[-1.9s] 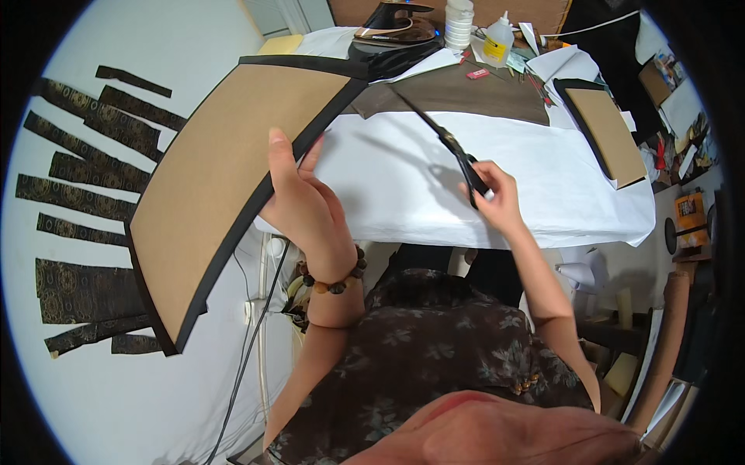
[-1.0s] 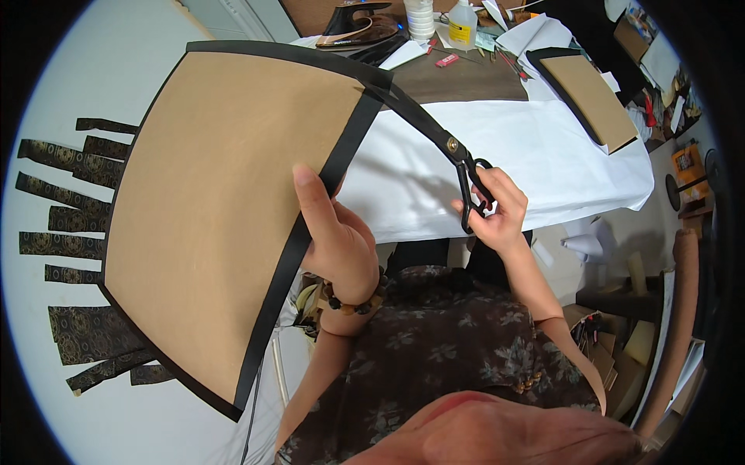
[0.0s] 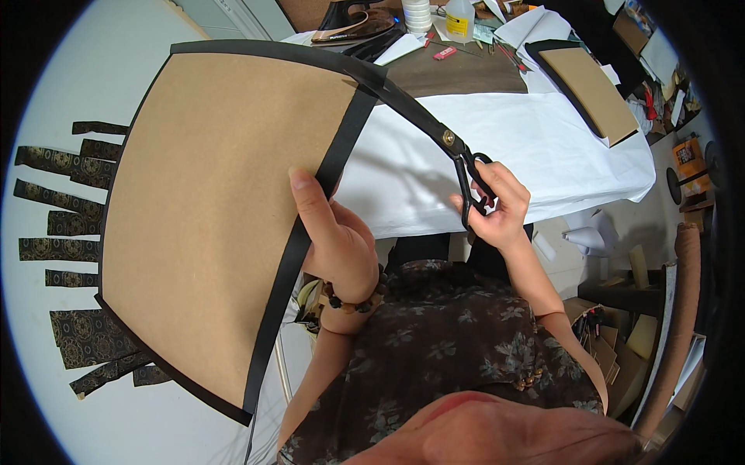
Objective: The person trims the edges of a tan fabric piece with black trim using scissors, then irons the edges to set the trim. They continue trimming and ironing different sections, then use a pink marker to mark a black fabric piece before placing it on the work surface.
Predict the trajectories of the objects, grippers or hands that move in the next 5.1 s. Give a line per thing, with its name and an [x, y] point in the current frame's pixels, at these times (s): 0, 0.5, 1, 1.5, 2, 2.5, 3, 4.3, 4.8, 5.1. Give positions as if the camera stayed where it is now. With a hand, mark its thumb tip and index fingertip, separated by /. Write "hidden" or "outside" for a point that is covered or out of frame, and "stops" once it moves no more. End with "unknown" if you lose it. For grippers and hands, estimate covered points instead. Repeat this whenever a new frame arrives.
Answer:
tan panel with black trim: [219, 195] [221, 195] [221, 195] [224, 194] [225, 194] [180, 182] [199, 226] [201, 208] stops
large black-handled scissors: [448, 138] [449, 137] [450, 139] [450, 138] [450, 137] [499, 109] [494, 107] [461, 106] stops
left hand: [300, 174]/[278, 159] [302, 175]/[276, 161] [307, 175]/[281, 161] [308, 176]/[281, 159] [311, 175]/[281, 163] [289, 200]/[272, 184] [308, 253]/[277, 238] [314, 256]/[297, 240] stops
right hand: [454, 195]/[472, 163] [453, 194]/[472, 163] [454, 196]/[472, 163] [453, 195]/[470, 165] [461, 195]/[468, 166] [503, 174]/[512, 148] [508, 171]/[512, 144] [480, 173]/[476, 144] stops

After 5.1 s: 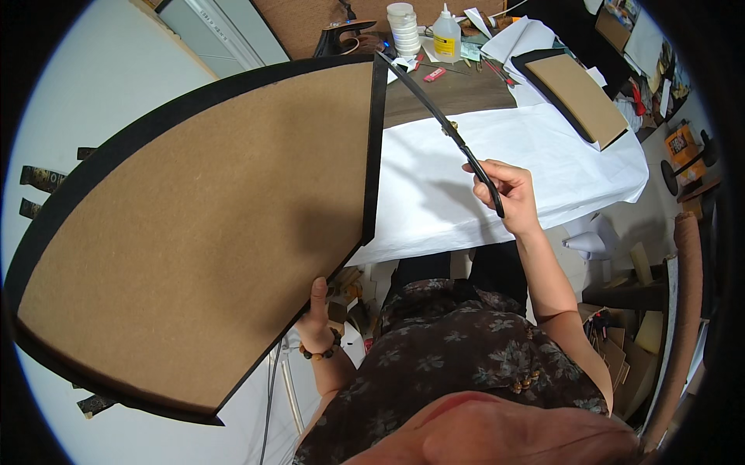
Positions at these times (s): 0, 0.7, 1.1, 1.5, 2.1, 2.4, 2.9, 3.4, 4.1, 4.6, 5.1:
tan panel with black trim: [209, 236] [270, 174] [353, 210] [299, 268] [274, 312] [274, 312] [274, 315] [269, 316] [222, 389] [292, 305] [298, 305]
large black-handled scissors: [451, 128] [484, 60] [459, 62] [458, 123] [470, 210] [464, 211] [462, 209] [462, 208] [434, 120] [449, 125] [439, 123]
left hand: [320, 281]/[301, 265] [245, 243]/[240, 226] [225, 235]/[231, 205] [195, 233]/[198, 241] [180, 276]/[186, 274] [174, 288]/[180, 288] [173, 285]/[183, 284] [167, 293]/[177, 285] [140, 169]/[194, 192] [223, 365]/[241, 330] [217, 379]/[247, 341]
right hand: [469, 191]/[466, 166] [478, 114]/[478, 104] [430, 117]/[443, 109] [458, 174]/[459, 162] [491, 256]/[486, 240] [485, 256]/[480, 240] [484, 255]/[478, 238] [486, 254]/[481, 238] [441, 168]/[446, 151] [464, 184]/[472, 154] [458, 184]/[463, 155]

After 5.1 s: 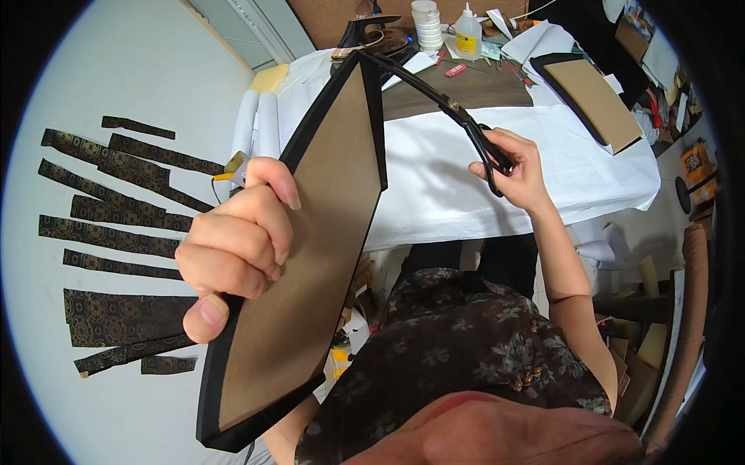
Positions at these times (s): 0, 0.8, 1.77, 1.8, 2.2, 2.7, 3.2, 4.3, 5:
tan panel with black trim: [309, 250] [308, 248] [413, 171] [417, 180] [417, 180] [417, 180] [417, 180] [417, 180] [407, 194]
large black-handled scissors: [454, 109] [453, 110] [524, 146] [520, 149] [468, 180] [450, 189] [448, 192] [537, 141] [505, 113]
small black trim scrap: hidden hidden [475, 84] [466, 90] [399, 159] [396, 181] hidden [284, 228] [284, 228]
left hand: [218, 314]/[253, 287] [214, 314]/[254, 287] [328, 162]/[331, 152] [317, 164]/[323, 155] [400, 178]/[389, 144] [394, 180]/[386, 176] [267, 218]/[265, 224] [392, 253]/[402, 262] [361, 242]/[349, 228]
right hand: [470, 168]/[476, 141] [473, 167]/[476, 140] [531, 194]/[536, 176] [529, 196]/[534, 177] [513, 217]/[512, 188] [507, 225]/[503, 192] [507, 224]/[504, 196] [553, 167]/[556, 152] [477, 133]/[489, 139]

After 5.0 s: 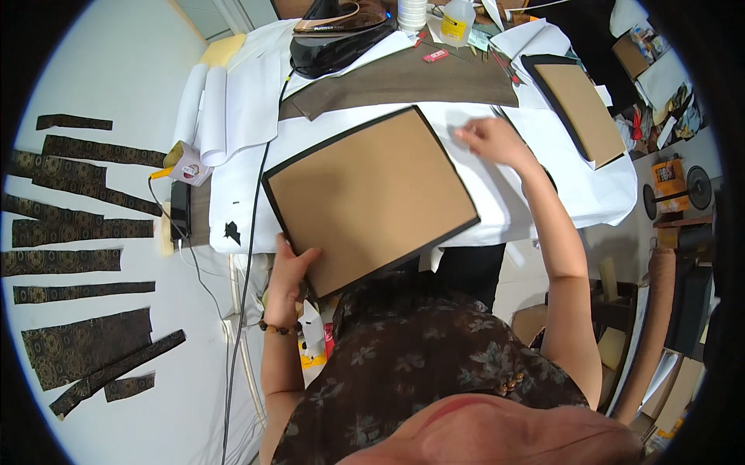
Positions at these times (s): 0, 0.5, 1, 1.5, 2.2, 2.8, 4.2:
black and copper cordless iron: [338, 16] [341, 13] [446, 39] [456, 107] [456, 128] [474, 180] [461, 128]
left hand: [316, 247]/[303, 228] [394, 223]/[380, 182] [398, 159]/[388, 127] [407, 149]/[395, 117] stops
right hand: [457, 133]/[468, 139] outside outside [463, 76]/[471, 92] [469, 94]/[479, 112] [494, 146]/[508, 169] [457, 110]/[463, 87]

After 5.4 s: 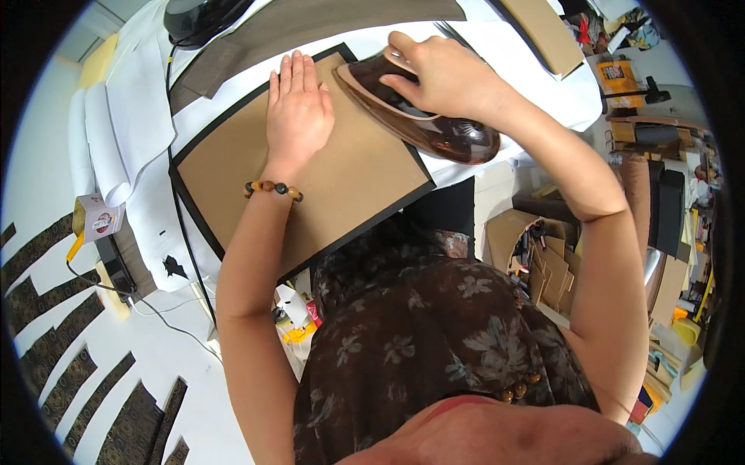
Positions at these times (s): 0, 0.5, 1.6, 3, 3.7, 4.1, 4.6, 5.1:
black and copper cordless iron: [419, 107] [447, 132] [544, 161] [490, 154] [449, 165] [489, 140] [463, 161] [479, 157]
left hand: [322, 85]/[306, 57] [319, 81]/[304, 53] [165, 223]/[172, 238] [269, 296]/[280, 264] [365, 163]/[393, 145] [403, 174]/[401, 159] [415, 184]/[416, 172] [404, 178]/[408, 168]
right hand: [388, 75]/[398, 52] [427, 99]/[437, 79] [568, 151]/[577, 139] [488, 128]/[503, 110] [433, 157]/[436, 131] [517, 87]/[503, 99] [486, 109]/[488, 122] [487, 136]/[490, 111]

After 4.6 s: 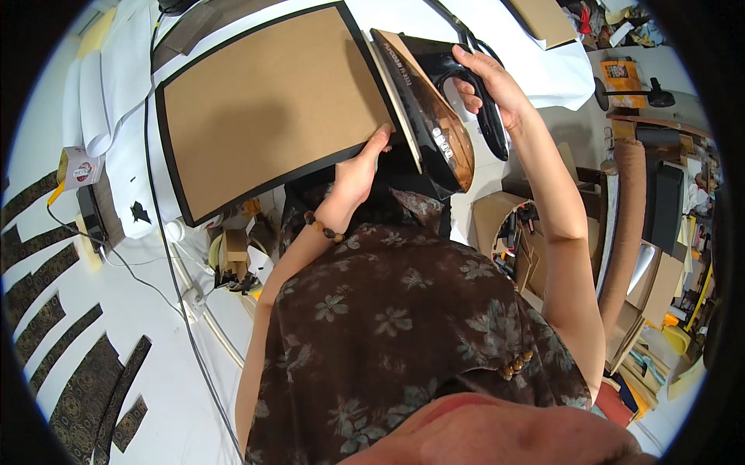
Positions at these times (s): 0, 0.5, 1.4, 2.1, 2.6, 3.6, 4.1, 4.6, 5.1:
tan panel with black trim: [270, 110] [277, 106] [278, 104] [276, 105] [277, 105] [290, 104] [298, 100] stops
black and copper cordless iron: [433, 105] [444, 91] [449, 103] [451, 95] [438, 101] [460, 141] [443, 102] [477, 111] [468, 129]
left hand: [383, 129]/[387, 119] [372, 123]/[378, 117] [353, 115]/[380, 114] [372, 129]/[379, 125] [379, 135]/[383, 134] [353, 131]/[401, 144] [370, 136]/[403, 148] [391, 147]/[401, 160] [395, 148]/[408, 168]
right hand: [456, 51]/[460, 67] [450, 68]/[456, 48] [447, 82]/[455, 60] [490, 66]/[484, 64] [493, 82]/[465, 57] [469, 138]/[466, 107] [496, 96]/[481, 58] [543, 125]/[515, 85] [532, 132]/[515, 97]

